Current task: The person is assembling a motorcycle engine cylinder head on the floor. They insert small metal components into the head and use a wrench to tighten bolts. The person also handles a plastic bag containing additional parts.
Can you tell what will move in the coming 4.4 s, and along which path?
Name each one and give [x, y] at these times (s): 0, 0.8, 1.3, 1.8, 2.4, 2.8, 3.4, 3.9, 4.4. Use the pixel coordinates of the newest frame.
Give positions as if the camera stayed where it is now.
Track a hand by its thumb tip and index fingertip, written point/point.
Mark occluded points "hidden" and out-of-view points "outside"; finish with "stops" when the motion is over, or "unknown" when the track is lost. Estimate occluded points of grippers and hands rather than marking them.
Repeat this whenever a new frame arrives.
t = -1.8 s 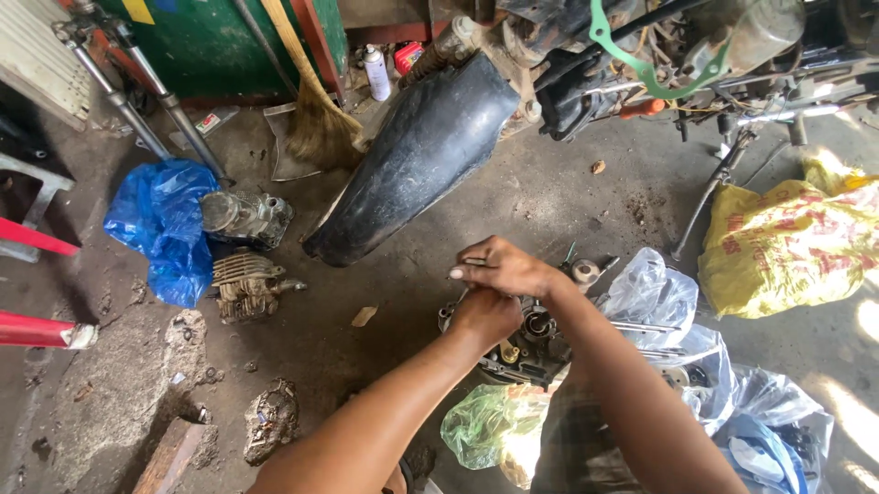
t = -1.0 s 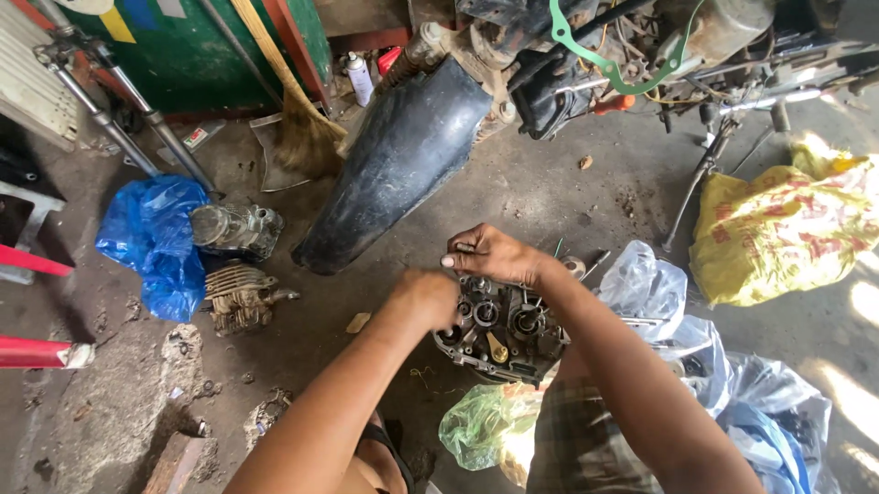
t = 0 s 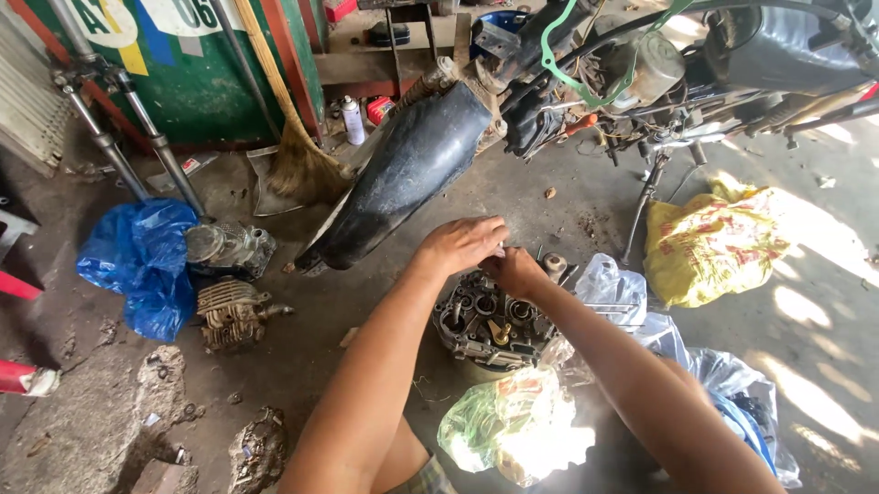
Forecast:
L-shaped metal socket wrench: [497, 252] [490, 259] [500, 255] [514, 249] [495, 255] [493, 246] [502, 253] [488, 268] [498, 263]
left hand: [494, 245]/[499, 233] [491, 226]/[499, 246] [482, 206]/[477, 248] [507, 215]/[495, 243] [507, 258]/[503, 241] [523, 232]/[510, 234] [531, 231]/[532, 228] [510, 239]/[506, 238] [514, 259]/[517, 256]
right hand: [482, 263]/[495, 264] [487, 277]/[494, 274] [537, 270]/[534, 269] [521, 271]/[520, 265] [497, 270]/[492, 265] [494, 275]/[488, 270] [512, 303]/[504, 297] [506, 299]/[506, 294] [508, 315]/[503, 306]

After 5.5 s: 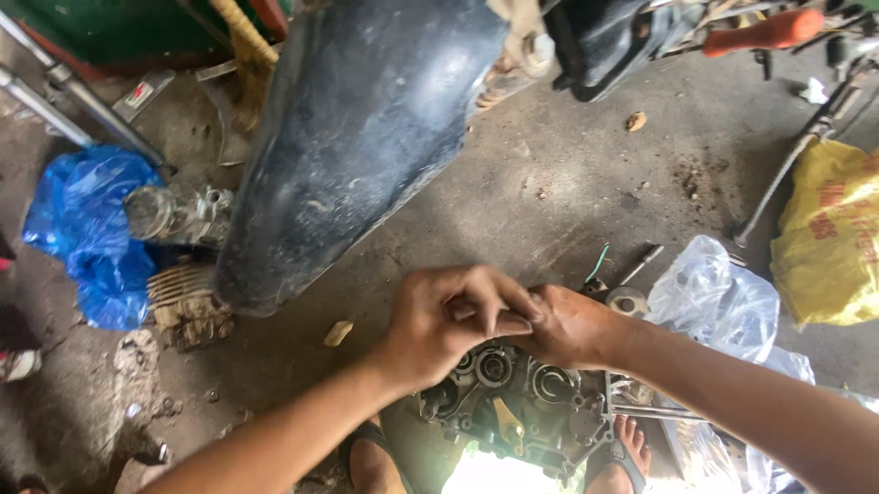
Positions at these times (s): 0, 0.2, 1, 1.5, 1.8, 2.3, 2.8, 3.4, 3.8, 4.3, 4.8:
L-shaped metal socket wrench: [492, 327] [496, 315] [498, 323] hidden hidden hidden hidden [473, 280] [488, 332] [502, 334] hidden
left hand: [523, 331]/[504, 331] [533, 339]/[528, 309] [546, 373]/[557, 373] [557, 339]/[559, 337] [501, 281]/[503, 333] [509, 225]/[500, 295] [537, 247]/[512, 297] [513, 305]/[519, 306] [519, 336]/[527, 323] [519, 342]/[526, 324] [528, 333]/[531, 331]
right hand: [509, 339]/[515, 331] [509, 340]/[503, 311] [505, 353]/[503, 327] [505, 339]/[512, 329] [502, 333]/[496, 316] [496, 342]/[499, 332] [501, 345]/[500, 328] [519, 403]/[521, 384] [519, 403]/[519, 394] [531, 405]/[531, 399] [534, 400]/[523, 372]

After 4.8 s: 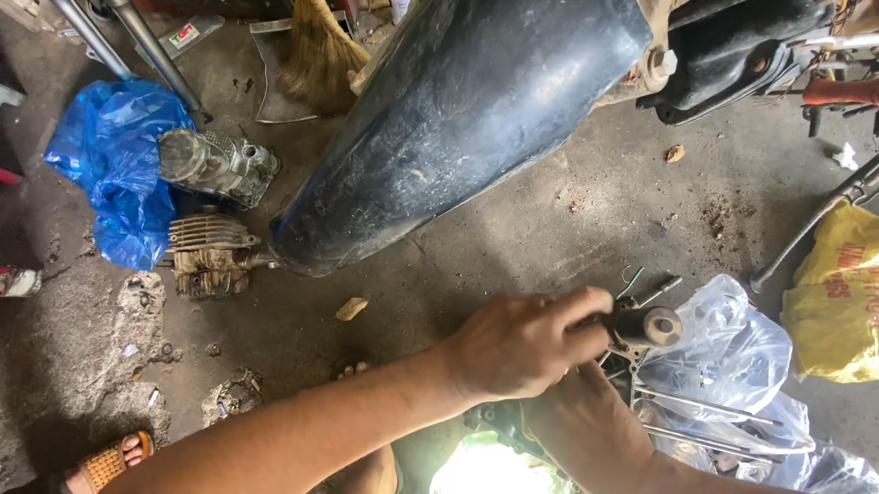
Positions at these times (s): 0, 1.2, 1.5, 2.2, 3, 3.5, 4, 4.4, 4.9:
L-shaped metal socket wrench: hidden [596, 358] [595, 358] [611, 334] [611, 328] [605, 335] [588, 357] [714, 287] [656, 396]
left hand: [584, 338]/[588, 338] [599, 405]/[594, 381] [595, 401]/[598, 377] [621, 361]/[630, 346] [625, 361]/[629, 346] [601, 366]/[618, 336] [508, 321]/[531, 284] [475, 316]/[479, 342] [470, 322]/[474, 347]
right hand: [559, 406]/[550, 378] [567, 400]/[563, 383] [542, 406]/[535, 393] [554, 394]/[528, 367] [554, 396]/[545, 383] [565, 383]/[566, 369] [528, 341]/[521, 318] [679, 300]/[673, 315] [651, 406]/[649, 386]

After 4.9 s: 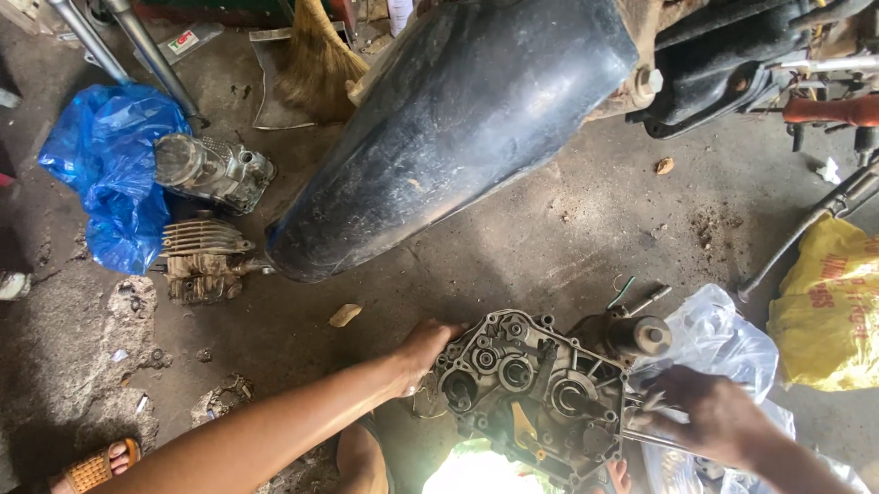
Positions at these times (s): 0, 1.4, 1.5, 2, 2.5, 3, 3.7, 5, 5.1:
L-shaped metal socket wrench: [648, 403] [668, 405] [668, 406] [659, 409] [660, 395] [741, 307] [612, 349] [620, 380] [620, 383]
grey metal engine casing with long studs: [536, 391] [544, 409] stops
left hand: [465, 327]/[469, 353] [464, 349]/[468, 357] [470, 346]/[467, 354] [470, 336]/[483, 364] [484, 334]/[485, 309] [532, 410]/[529, 385] [532, 413]/[531, 380] [477, 438]/[491, 430] [473, 443]/[485, 434]
right hand: [643, 414]/[641, 393] [666, 413]/[657, 396] [665, 412]/[658, 397] [665, 415]/[664, 405] [664, 391]/[660, 386] [718, 311]/[718, 308] [590, 364]/[588, 338] [538, 417]/[527, 398] [534, 408]/[528, 397]

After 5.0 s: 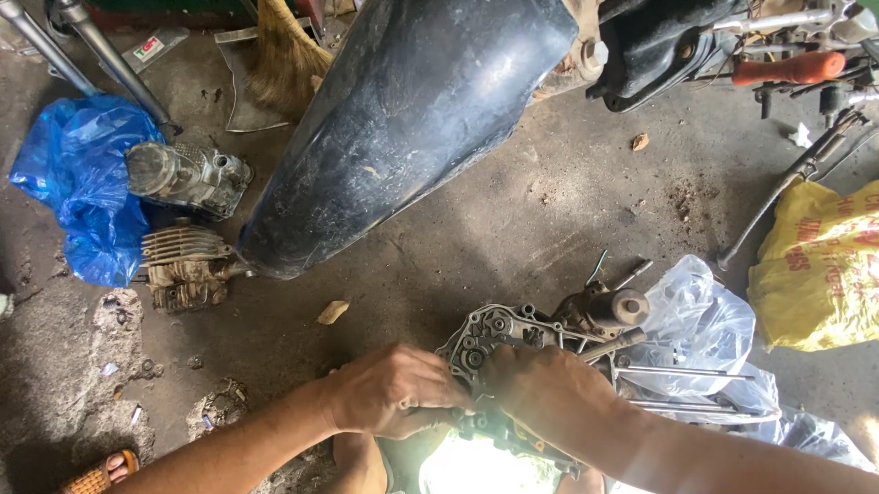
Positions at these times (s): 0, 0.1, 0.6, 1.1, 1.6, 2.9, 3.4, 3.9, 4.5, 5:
L-shaped metal socket wrench: [599, 351] [599, 354] [604, 355] [606, 351] [605, 353] [613, 372] [618, 373] [536, 287] [511, 284] [504, 332]
right hand: [521, 394]/[509, 376] [517, 385]/[511, 375] [514, 379]/[508, 372] [526, 392]/[522, 380] [528, 394]/[514, 373] [513, 400]/[505, 388] [531, 385]/[521, 372] [502, 314]/[507, 314] [506, 281]/[487, 289] [481, 367]/[486, 371]

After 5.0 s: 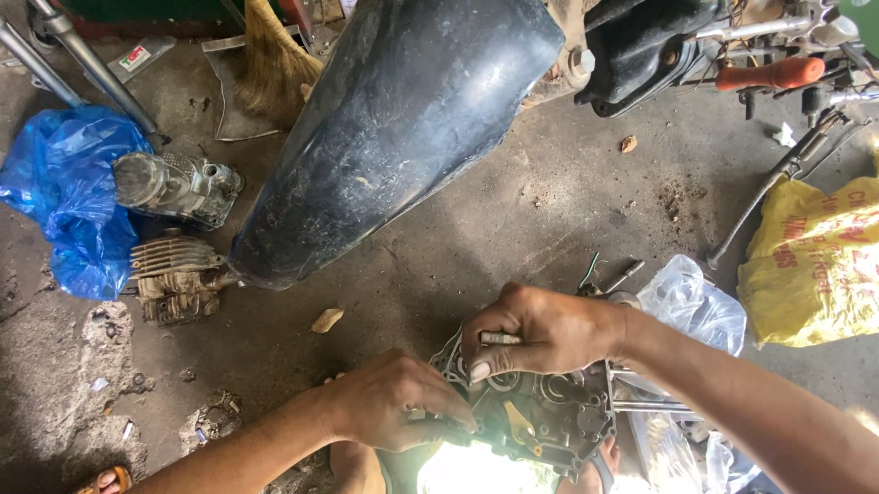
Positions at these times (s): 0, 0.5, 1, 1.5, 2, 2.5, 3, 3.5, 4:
L-shaped metal socket wrench: [497, 339] [463, 363] hidden hidden hidden [532, 336] hidden hidden hidden
left hand: [458, 438]/[466, 429] [427, 385]/[434, 368] [543, 369]/[560, 313] [535, 340]/[560, 326] [541, 384]/[515, 395] [542, 329]/[542, 321] [533, 363]/[516, 388] [554, 377]/[565, 382] [554, 376]/[584, 375]
right hand: [475, 373]/[480, 378] [469, 328]/[469, 337] [490, 361]/[487, 337] [546, 400]/[540, 393] [531, 390]/[512, 380] [521, 384]/[515, 375] [538, 389]/[528, 380] [547, 395]/[541, 385] [555, 397]/[544, 385]

